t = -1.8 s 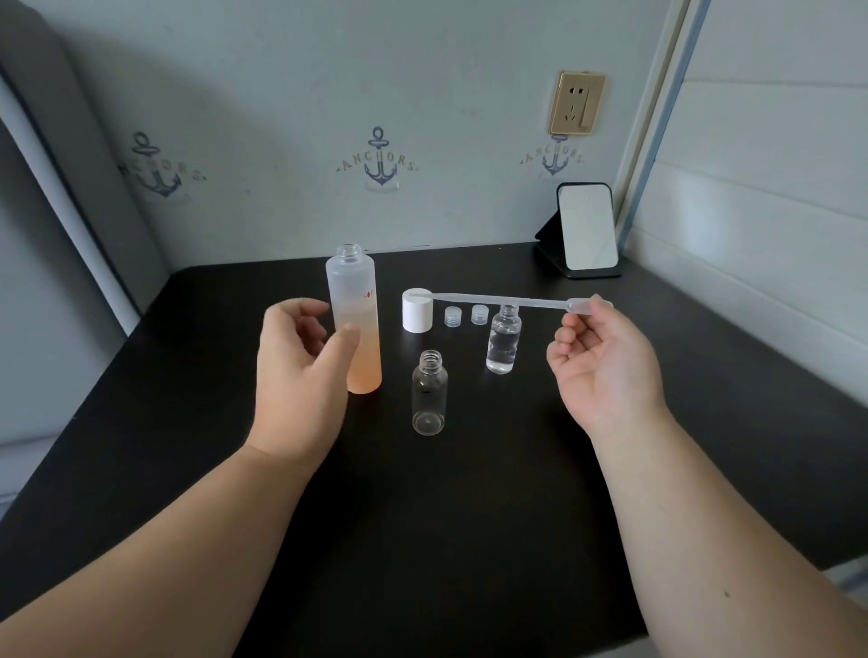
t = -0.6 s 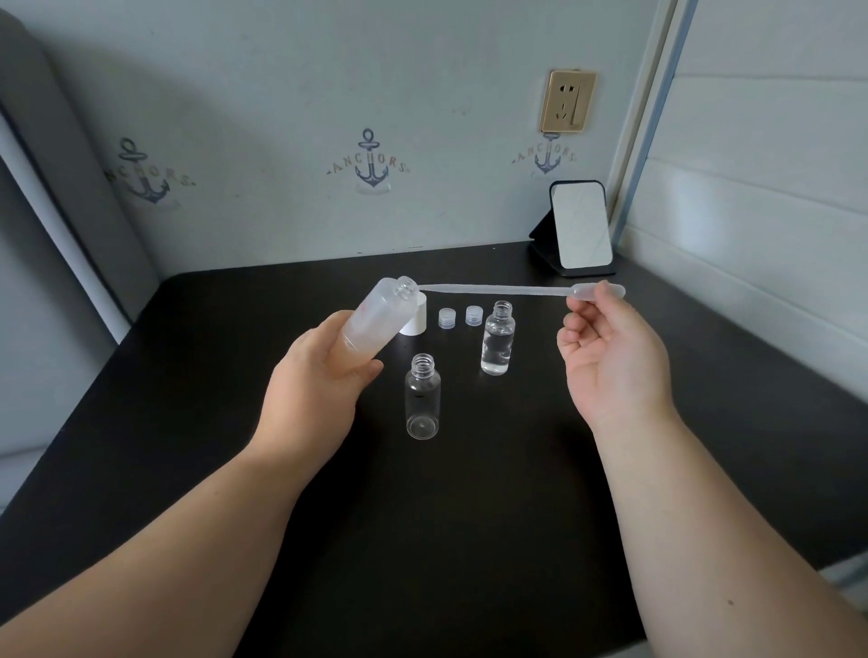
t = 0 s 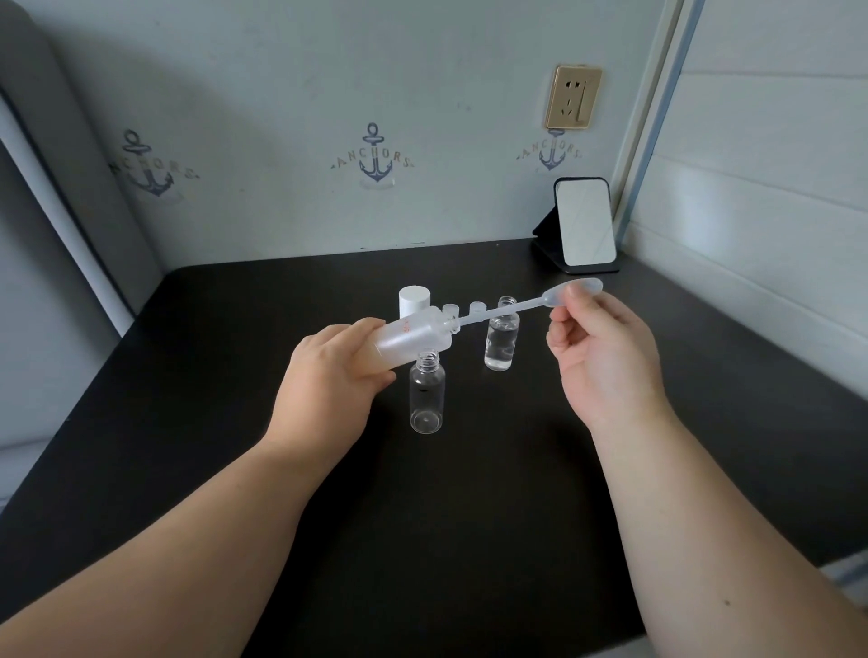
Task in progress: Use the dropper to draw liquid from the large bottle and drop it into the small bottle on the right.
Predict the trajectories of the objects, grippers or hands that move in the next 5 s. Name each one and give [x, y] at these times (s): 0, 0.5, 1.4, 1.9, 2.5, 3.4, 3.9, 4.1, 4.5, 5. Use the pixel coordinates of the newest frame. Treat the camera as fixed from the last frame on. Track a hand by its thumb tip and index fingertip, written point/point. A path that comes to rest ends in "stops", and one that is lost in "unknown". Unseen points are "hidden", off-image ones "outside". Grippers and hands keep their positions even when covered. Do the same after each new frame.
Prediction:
large frosted orange-gradient bottle: [399, 345] [406, 347] [388, 334] [366, 318] [359, 321] stops
translucent plastic dropper: [505, 311] [469, 329] [530, 296] [534, 303] [535, 321] stops
left hand: [382, 372]/[385, 327] [388, 373]/[386, 324] [378, 361]/[370, 315] [385, 346]/[365, 321] [391, 340]/[351, 313] [448, 414]/[432, 365] [423, 409]/[432, 381] stops
right hand: [563, 290]/[553, 295] [515, 308]/[501, 313] [600, 287]/[591, 293] [604, 292]/[604, 301] [597, 293]/[594, 303] [601, 292]/[592, 302] [598, 286]/[592, 302] [597, 284]/[590, 296] [596, 285]/[589, 296] [594, 291]/[587, 296]

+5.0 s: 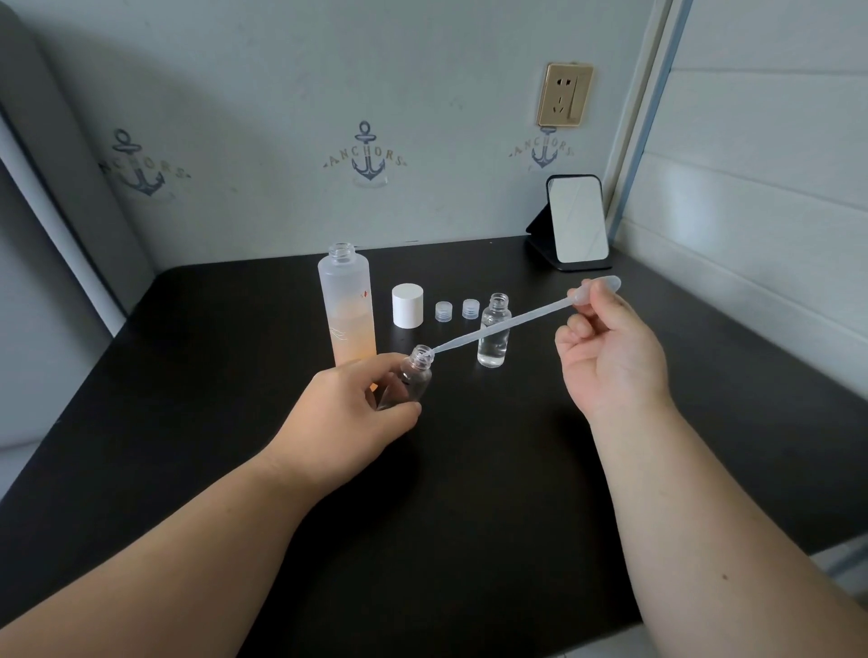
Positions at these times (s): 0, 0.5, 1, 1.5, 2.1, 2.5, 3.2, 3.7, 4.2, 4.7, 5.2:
large frosted orange-gradient bottle: [350, 317] [350, 317] [350, 317] [362, 317] [376, 326] [384, 338] [393, 344] [386, 340] [371, 321] [354, 319] [353, 320]
translucent plastic dropper: [526, 317] [522, 312] [517, 308] [512, 282] [525, 288] [516, 301] [467, 324] [504, 306] [527, 293] [525, 320] [524, 321]
left hand: [414, 406]/[422, 377] [437, 413]/[422, 380] [351, 344]/[316, 300] [381, 345]/[365, 310] [369, 359]/[369, 314] [366, 369]/[361, 315] [372, 370]/[369, 316] [366, 370]/[360, 314] [367, 352]/[359, 310] [373, 344]/[347, 315] [378, 344]/[344, 309]
right hand: [585, 287]/[577, 291] [588, 287]/[583, 294] [583, 291]/[580, 286] [585, 283]/[589, 288] [592, 283]/[592, 284] [577, 286]/[580, 285] [518, 306]/[514, 301] [566, 287]/[555, 295] [595, 292]/[599, 298] [590, 293]/[595, 300] [583, 291]/[588, 296]

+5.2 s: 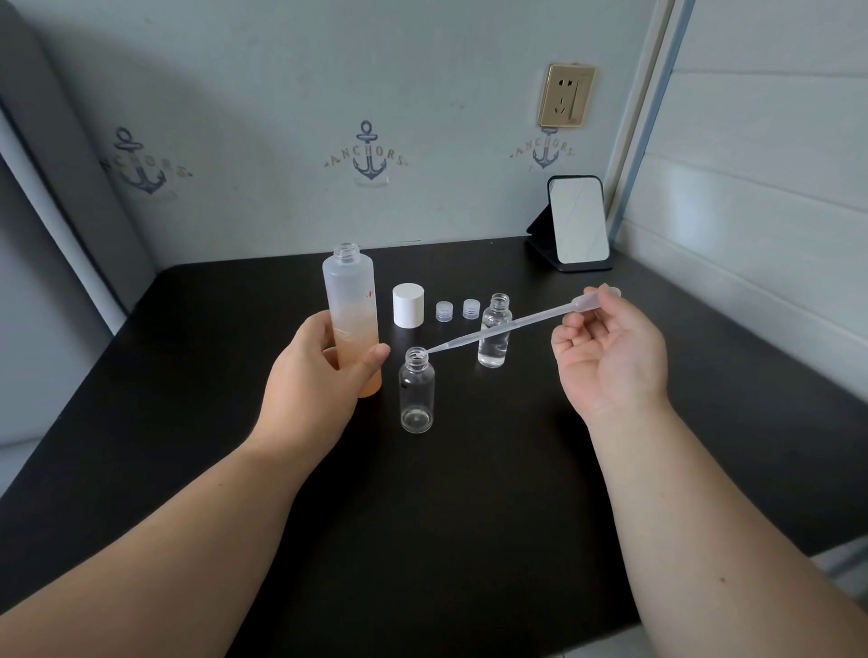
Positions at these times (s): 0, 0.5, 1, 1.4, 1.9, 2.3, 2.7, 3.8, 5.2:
large frosted orange-gradient bottle: [354, 319] [354, 318] [354, 318] [354, 318] [354, 318] [354, 318] [354, 318] [354, 318] [388, 340]
translucent plastic dropper: [525, 322] [523, 321] [524, 320] [533, 320] [526, 324] [528, 325] [537, 321] [527, 310] [508, 306]
left hand: [379, 343]/[344, 308] [359, 372]/[377, 343] [436, 411]/[420, 371] [420, 404]/[421, 370] [421, 411]/[426, 375] [425, 411]/[425, 375] [429, 407]/[421, 371] [368, 347]/[331, 302] [365, 370]/[363, 314]
right hand: [584, 291]/[588, 296] [583, 294]/[582, 296] [587, 290]/[583, 294] [591, 288]/[591, 293] [584, 288]/[591, 292] [584, 289]/[588, 293] [596, 294]/[593, 290] [594, 290]/[595, 293] [568, 288]/[569, 284]

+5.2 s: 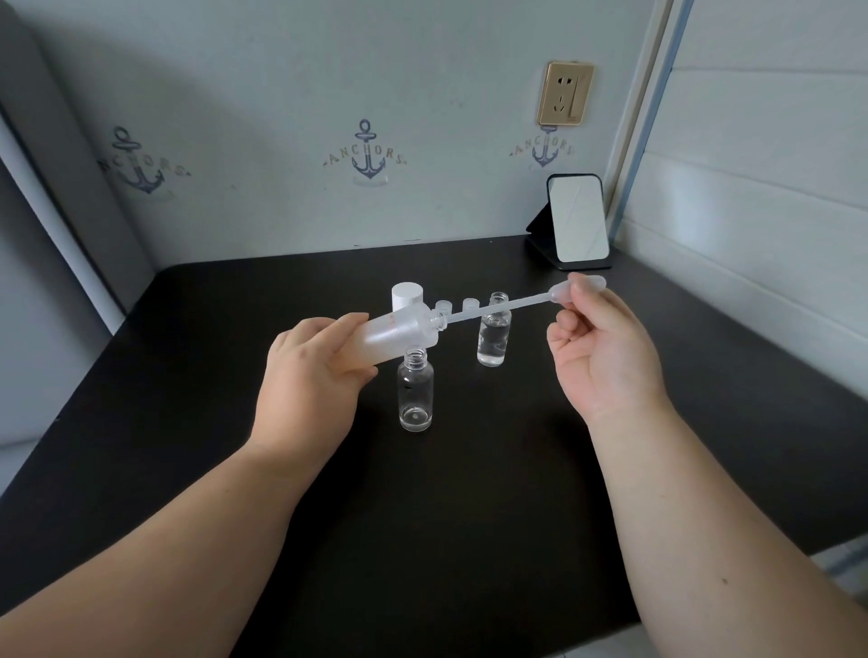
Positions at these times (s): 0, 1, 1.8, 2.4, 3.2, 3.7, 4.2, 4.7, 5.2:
large frosted orange-gradient bottle: [387, 339] [390, 341] [360, 316] [349, 317] stops
translucent plastic dropper: [507, 305] [490, 309] [527, 288] [524, 317] [523, 315] [528, 316] [526, 319] [526, 318] [526, 307]
left hand: [364, 369]/[361, 313] [366, 369]/[364, 315] [357, 349]/[347, 314] [372, 343]/[345, 316] [405, 386]/[404, 347] [419, 407]/[414, 363] [412, 406]/[413, 359] [412, 405]/[414, 366] [427, 409]/[413, 366]
right hand: [567, 286]/[568, 283] [550, 289]/[541, 285] [596, 284]/[589, 289] [586, 287]/[585, 290] [588, 285]/[581, 284] [589, 284]/[586, 283] [587, 285]/[589, 284] [586, 288]/[586, 289] [593, 286]/[586, 286]

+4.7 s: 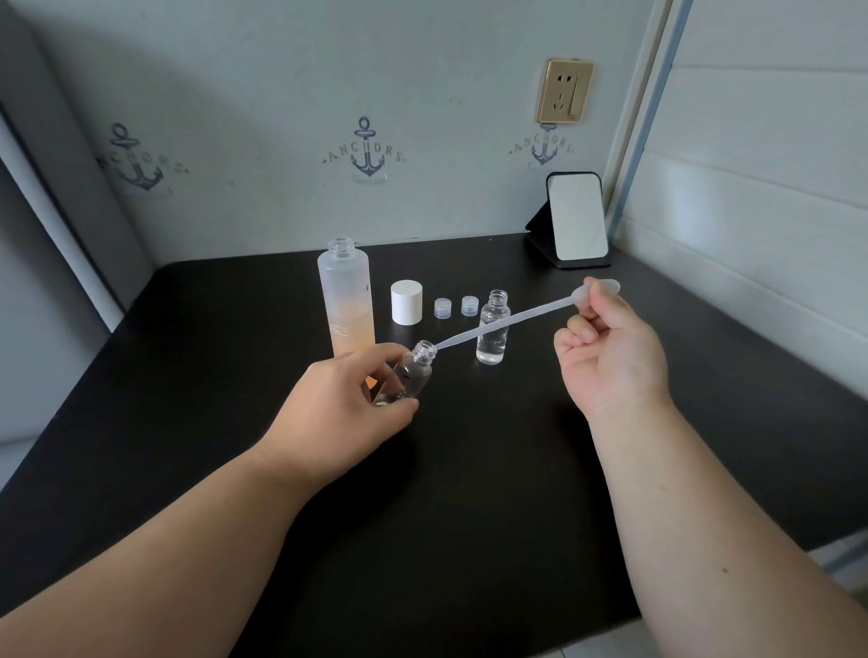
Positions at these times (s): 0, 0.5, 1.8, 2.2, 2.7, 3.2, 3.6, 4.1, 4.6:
large frosted orange-gradient bottle: [349, 313] [349, 313] [363, 316] [372, 317] [374, 327] [386, 334] [394, 339] [393, 338] [378, 329]
translucent plastic dropper: [525, 316] [525, 305] [515, 279] [517, 278] [519, 291] [501, 301] [476, 315] [477, 312] [518, 292]
left hand: [412, 403]/[414, 363] [426, 406]/[412, 363] [380, 347]/[371, 316] [373, 351]/[372, 312] [356, 358]/[351, 314] [366, 368]/[358, 314] [368, 369]/[365, 316] [369, 369]/[363, 316] [362, 360]/[350, 311]
right hand: [585, 286]/[585, 286] [592, 284]/[586, 284] [590, 279]/[589, 284] [592, 278]/[586, 283] [587, 279]/[586, 281] [560, 284]/[558, 284] [523, 300]/[524, 289] [532, 296]/[519, 294] [584, 279]/[574, 288]

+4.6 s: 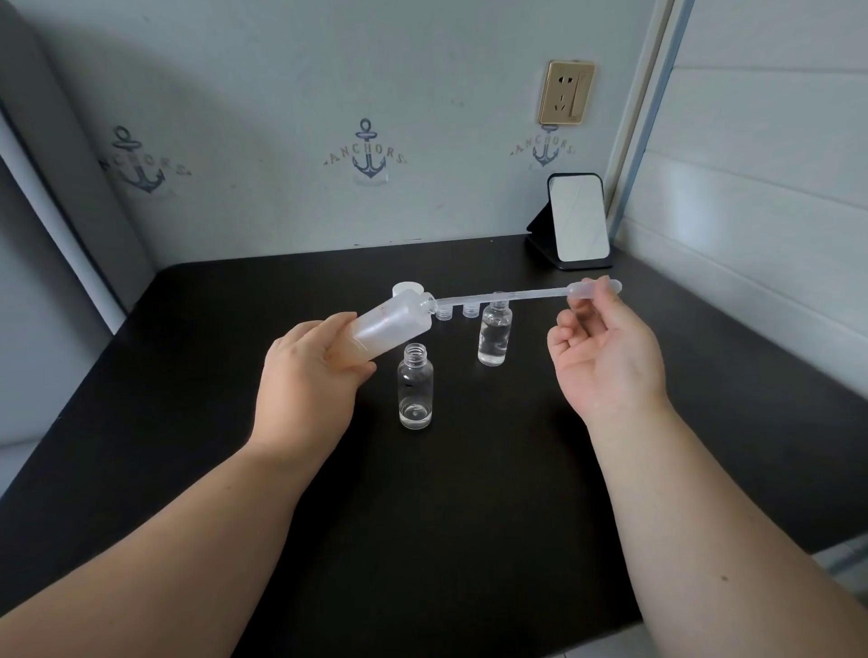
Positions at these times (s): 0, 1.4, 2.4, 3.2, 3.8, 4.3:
large frosted orange-gradient bottle: [380, 331] [345, 316] stops
translucent plastic dropper: [519, 294] [520, 316] stops
left hand: [363, 362]/[352, 313] [365, 338]/[328, 302] [429, 403]/[421, 364] [417, 402]/[420, 363] [418, 402]/[418, 361] [418, 398]/[416, 369]

